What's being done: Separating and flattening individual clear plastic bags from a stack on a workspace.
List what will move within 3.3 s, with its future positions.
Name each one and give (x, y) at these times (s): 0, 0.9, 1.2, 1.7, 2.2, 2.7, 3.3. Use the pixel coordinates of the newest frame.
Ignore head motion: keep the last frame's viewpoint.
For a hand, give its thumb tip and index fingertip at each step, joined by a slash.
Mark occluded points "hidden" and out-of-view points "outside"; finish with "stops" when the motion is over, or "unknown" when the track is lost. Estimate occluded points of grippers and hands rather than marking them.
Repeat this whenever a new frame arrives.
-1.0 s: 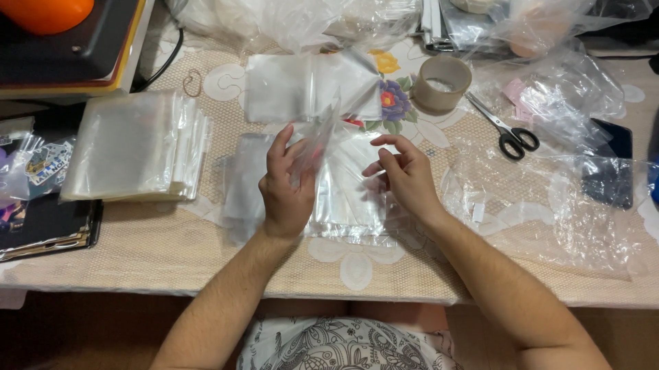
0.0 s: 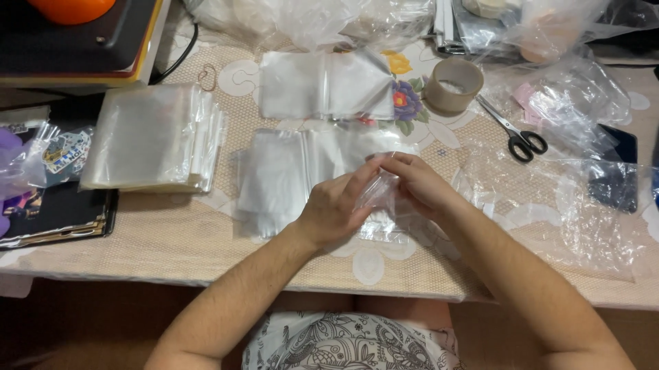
clear plastic bag bundle: (377, 190) (362, 136) (354, 71) (328, 92) (329, 85) stops
left hand: (375, 201)/(379, 159) (309, 156)/(301, 134) (189, 108)/(277, 75) (281, 96)/(278, 81) (281, 82)/(277, 75) (281, 75)/(280, 38) (339, 82)/(334, 61)
right hand: (376, 158)/(368, 171) (411, 96)/(398, 91) (426, 3)/outside (384, 86)/(375, 80) (381, 82)/(393, 54) (374, 66)/(382, 32) (349, 89)/(364, 62)

